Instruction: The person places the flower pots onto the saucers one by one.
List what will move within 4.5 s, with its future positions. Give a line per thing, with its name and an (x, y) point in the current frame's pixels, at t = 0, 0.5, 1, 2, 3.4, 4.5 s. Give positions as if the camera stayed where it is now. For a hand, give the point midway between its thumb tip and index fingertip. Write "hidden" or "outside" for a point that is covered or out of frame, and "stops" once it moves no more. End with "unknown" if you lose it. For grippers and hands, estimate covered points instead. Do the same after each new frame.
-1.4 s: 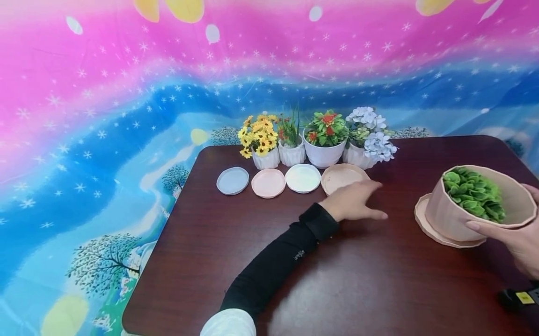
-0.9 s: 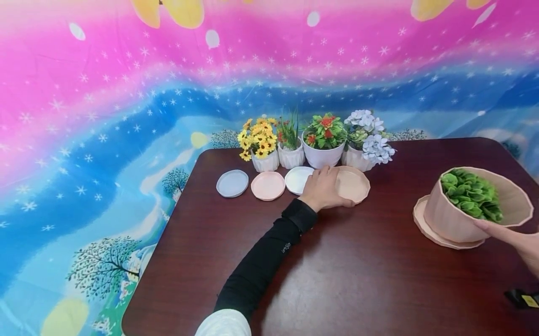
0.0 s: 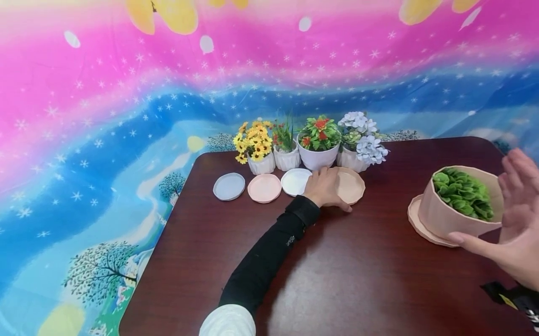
beige faceted saucer: (341, 187) (342, 188) (342, 188) (349, 186) (360, 215) (361, 217)
left hand: (349, 190) (344, 189) (342, 190) (347, 189) (356, 219) (358, 219)
right hand: (485, 196) (468, 203) (461, 205) (466, 207) (449, 210) (431, 194)

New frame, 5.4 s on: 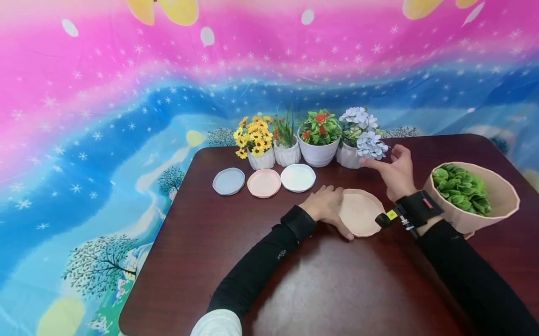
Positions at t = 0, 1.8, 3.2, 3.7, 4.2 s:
white pot with pale blue flowers: (358, 145) hidden hidden hidden (368, 148)

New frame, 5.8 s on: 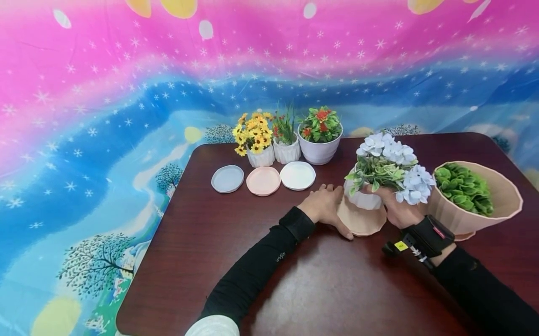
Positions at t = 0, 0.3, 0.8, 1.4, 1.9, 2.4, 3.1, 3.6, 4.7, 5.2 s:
white pot with pale blue flowers: (376, 178) (375, 183) (374, 188) (371, 191) (368, 195) (367, 197) (368, 199) (367, 199) (373, 200) (383, 201)
right hand: (369, 187) (370, 183) (372, 186) (368, 188) (366, 192) (364, 196) (364, 201) (362, 202) (372, 199) unknown

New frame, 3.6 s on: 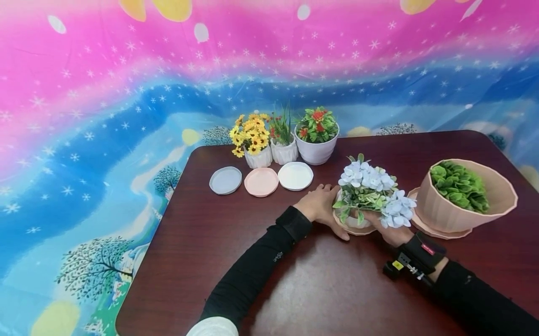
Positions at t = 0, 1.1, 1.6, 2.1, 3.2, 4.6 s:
beige faceted saucer: (358, 212) (359, 213) (367, 214) (376, 214) stops
white pot with pale blue flowers: (364, 198) (370, 199) (380, 200) (391, 200) stops
left hand: (349, 212) (347, 210) (347, 211) (345, 208) (309, 172) (307, 178)

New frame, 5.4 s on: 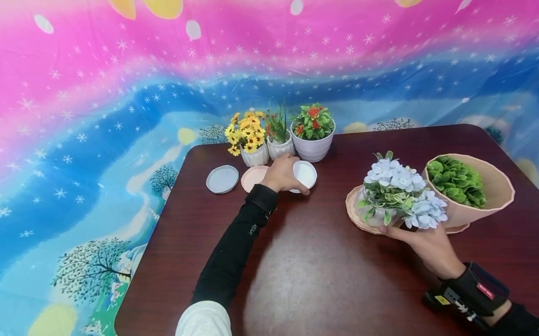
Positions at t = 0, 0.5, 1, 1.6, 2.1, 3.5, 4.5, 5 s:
small white saucer: (300, 175) (305, 181) (315, 187) (318, 197) (319, 203) stops
left hand: (307, 176) (312, 182) (321, 188) (324, 198) (326, 205) (320, 203) (313, 203) (316, 205)
right hand: (394, 209) (393, 208) (395, 206) (396, 206) (396, 206) (403, 204) (383, 148) (330, 114)

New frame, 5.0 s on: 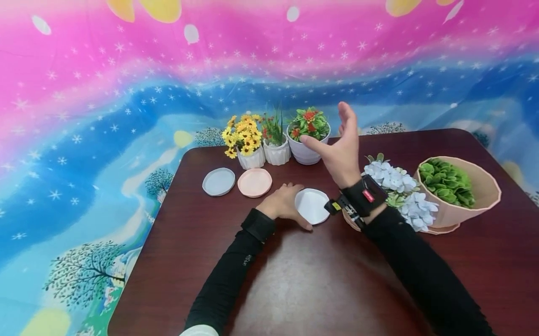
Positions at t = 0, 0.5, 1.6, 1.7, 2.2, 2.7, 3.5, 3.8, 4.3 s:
right hand: (326, 117) (320, 117) (324, 129) (324, 129) (323, 129) (318, 131) (318, 125) (315, 126) (320, 132)

